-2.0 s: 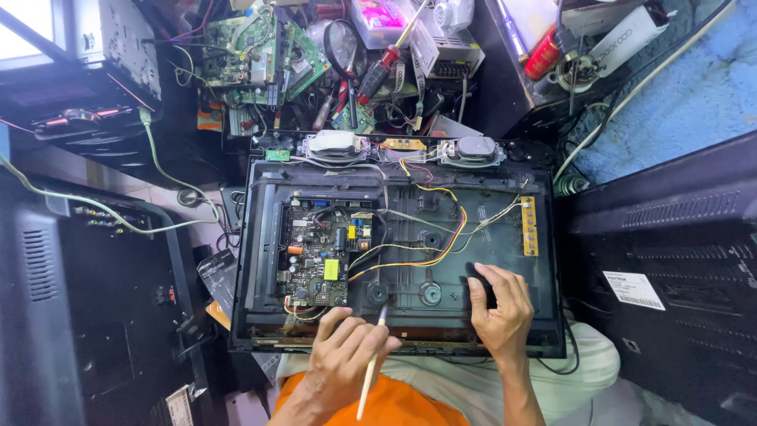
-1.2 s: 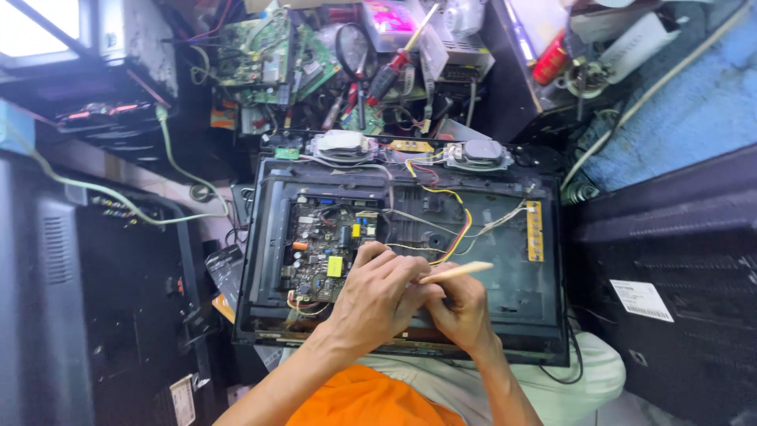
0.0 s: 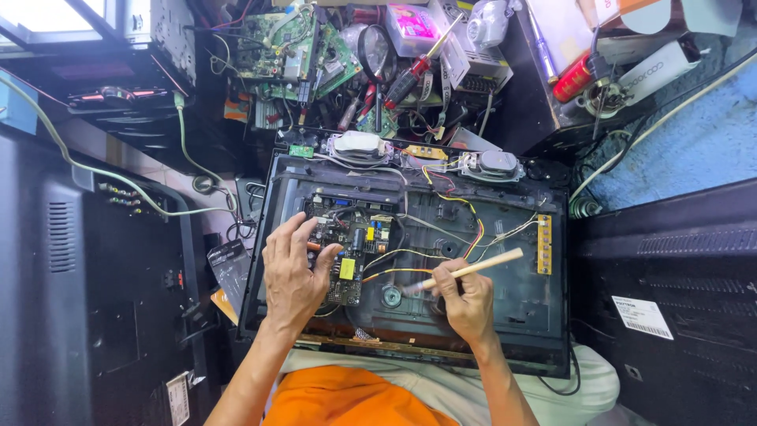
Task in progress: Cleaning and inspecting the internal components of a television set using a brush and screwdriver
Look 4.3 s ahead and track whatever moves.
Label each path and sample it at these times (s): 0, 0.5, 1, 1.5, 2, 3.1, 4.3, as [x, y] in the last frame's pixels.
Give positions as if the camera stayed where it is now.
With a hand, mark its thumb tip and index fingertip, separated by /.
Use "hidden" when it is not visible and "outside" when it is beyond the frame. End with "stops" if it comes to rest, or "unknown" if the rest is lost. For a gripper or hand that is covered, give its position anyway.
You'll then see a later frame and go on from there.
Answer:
wooden-handled brush: [462, 272] [461, 264] [456, 268] [460, 267] [460, 263] [459, 268] [436, 282]
right hand: [438, 267]/[435, 282] [438, 260]/[431, 277] [425, 262]/[423, 274] [433, 260]/[429, 274] [434, 263]/[428, 277] [439, 262]/[444, 281] [414, 278]/[419, 282]

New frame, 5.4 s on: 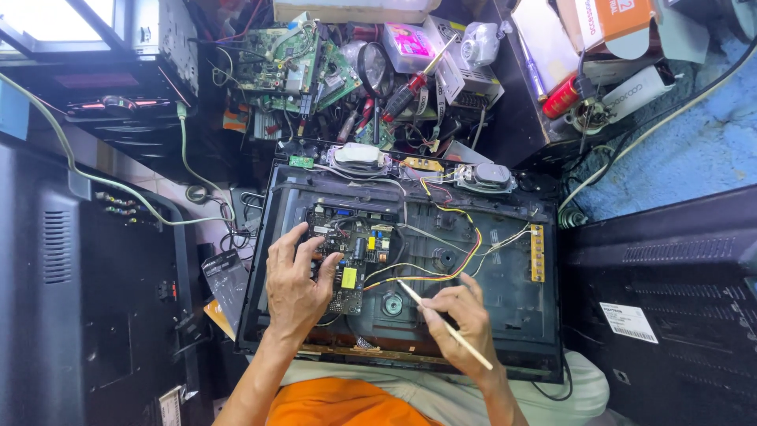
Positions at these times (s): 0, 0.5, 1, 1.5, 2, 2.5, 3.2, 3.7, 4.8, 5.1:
wooden-handled brush: [442, 322] [425, 323] [420, 326] [436, 321] [448, 325] [437, 323] [444, 331] [440, 319] [472, 343] [462, 327]
right hand: [426, 311]/[422, 309] [408, 314]/[410, 303] [407, 314]/[408, 311] [423, 312]/[413, 309] [426, 316]/[428, 312] [416, 315]/[420, 303] [426, 319]/[424, 319] [418, 310]/[422, 301] [456, 340]/[454, 334] [443, 318]/[439, 319]

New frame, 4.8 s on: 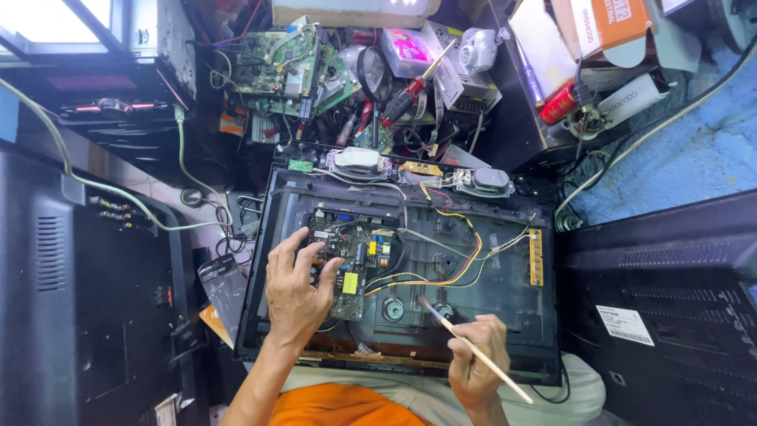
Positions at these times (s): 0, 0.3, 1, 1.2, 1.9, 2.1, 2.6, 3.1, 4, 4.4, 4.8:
wooden-handled brush: [473, 348] [462, 332] [479, 340] [475, 336] [546, 331] [541, 326] [529, 337] [518, 325] stops
left hand: [337, 259]/[322, 246] [337, 260]/[322, 246] [338, 261]/[321, 245] [338, 261]/[321, 245] [337, 259]/[323, 246] [327, 257]/[322, 246] [300, 259]/[298, 244] [307, 261]/[300, 245] stops
right hand: [458, 345]/[455, 339] [444, 323]/[440, 324] [468, 328]/[451, 332] [457, 325]/[449, 323] [541, 326]/[535, 303] [531, 316]/[531, 298] [519, 331]/[518, 308] [503, 316]/[506, 302] stops

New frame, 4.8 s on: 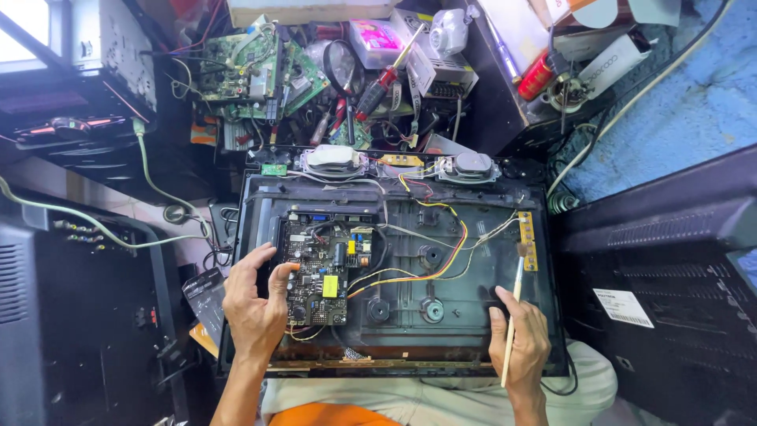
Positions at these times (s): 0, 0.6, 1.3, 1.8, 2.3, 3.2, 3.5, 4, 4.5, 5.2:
wooden-handled brush: [513, 315] [508, 318] [522, 290] [530, 209] [527, 208] [542, 208] [538, 167] [507, 172] [491, 185] [497, 193]
left hand: [286, 267]/[278, 254] [284, 267]/[274, 252] [288, 266]/[272, 250] [287, 267]/[273, 250] [275, 259]/[269, 245] [271, 217]/[260, 212] [268, 220]/[261, 214] [265, 221]/[259, 214] [258, 209]/[251, 207] [359, 157]/[363, 149]
right hand: [496, 308]/[500, 291] [500, 317]/[495, 287] [513, 279]/[503, 273] [521, 199]/[507, 208] [517, 199]/[501, 213] [523, 192]/[508, 209] [513, 155]/[507, 172] [502, 160]/[481, 177] [478, 168]/[475, 191] [485, 176]/[481, 149]

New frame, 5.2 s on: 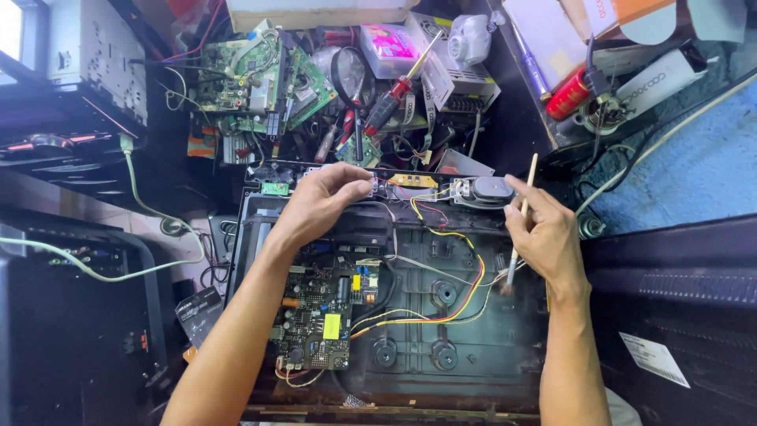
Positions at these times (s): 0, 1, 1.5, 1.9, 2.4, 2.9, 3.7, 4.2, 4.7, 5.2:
wooden-handled brush: [520, 225] [544, 252] [536, 268] [505, 273] [525, 274] [523, 275] [538, 289] stops
left hand: [369, 185]/[374, 175] [370, 191]/[374, 181] [370, 190]/[374, 180] [372, 192]/[373, 181] [373, 192]/[376, 181] [369, 192]/[373, 182] [377, 194]/[381, 187] [375, 191]/[380, 186] [359, 173]/[361, 168] [387, 121]/[383, 93]
right hand: [509, 207]/[505, 178] [531, 203]/[569, 152] [555, 190]/[548, 186] [510, 196]/[508, 208] [535, 210]/[527, 200] [513, 204]/[512, 196] [577, 199]/[566, 203] [565, 208]/[555, 208] [536, 204]/[534, 215] [555, 195]/[548, 197]

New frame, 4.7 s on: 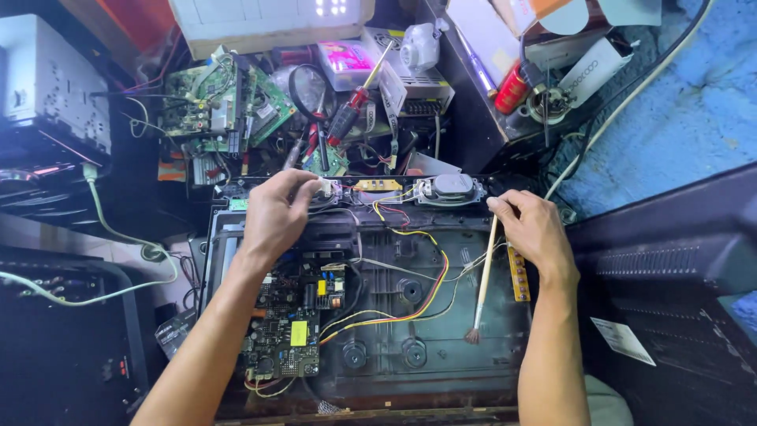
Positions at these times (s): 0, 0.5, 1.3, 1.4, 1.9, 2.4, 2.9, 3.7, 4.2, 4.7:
red and black screwdriver: [357, 98] [364, 98] [466, 148] [541, 174] [591, 203] [610, 207] [611, 214] [604, 208] [605, 213] [611, 211]
left hand: [318, 183]/[321, 178] [351, 132]/[344, 106] [497, 159]/[480, 121] [571, 200]/[548, 146] [635, 225]/[618, 173] [648, 235]/[638, 172] [649, 245]/[642, 180] [599, 227]/[665, 180] [607, 233]/[678, 190] [599, 230]/[690, 182]
right hand: [494, 200]/[494, 211] [512, 189]/[507, 193] [540, 208]/[527, 195] [544, 226]/[533, 208] [540, 250]/[536, 264] [530, 254]/[538, 273] [535, 255]/[540, 272] [542, 252]/[542, 266] stops

